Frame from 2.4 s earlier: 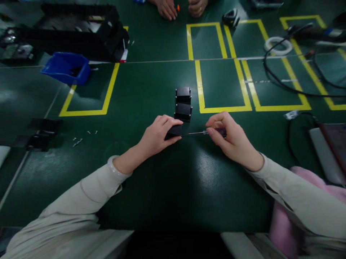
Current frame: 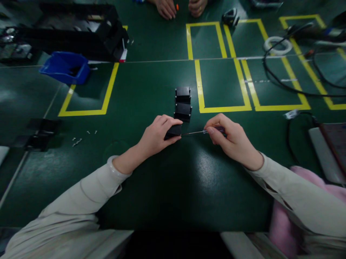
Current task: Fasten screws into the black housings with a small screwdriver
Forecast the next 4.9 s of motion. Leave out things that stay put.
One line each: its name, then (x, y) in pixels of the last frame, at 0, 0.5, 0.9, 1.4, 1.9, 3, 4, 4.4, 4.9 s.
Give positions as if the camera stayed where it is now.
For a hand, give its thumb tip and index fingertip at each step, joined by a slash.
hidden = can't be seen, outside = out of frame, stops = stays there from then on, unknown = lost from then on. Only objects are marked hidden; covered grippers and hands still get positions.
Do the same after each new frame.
right hand: (206, 130)/(207, 131) (206, 130)/(205, 131) (206, 130)/(205, 128) (207, 130)/(205, 124) (205, 132)/(204, 133) (206, 132)/(204, 128) (206, 132)/(205, 128) (204, 131)/(208, 134) (206, 129)/(207, 125)

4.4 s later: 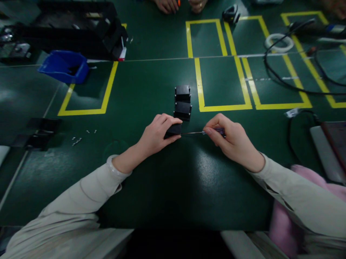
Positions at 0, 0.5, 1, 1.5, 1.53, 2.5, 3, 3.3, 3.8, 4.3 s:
right hand: (204, 130)/(208, 133) (206, 127)/(207, 124) (204, 131)/(205, 130) (204, 131)/(205, 133) (204, 130)/(205, 131) (206, 130)/(207, 126) (205, 126)/(211, 127) (203, 124)/(209, 128) (205, 124)/(208, 126) (208, 124)/(208, 121)

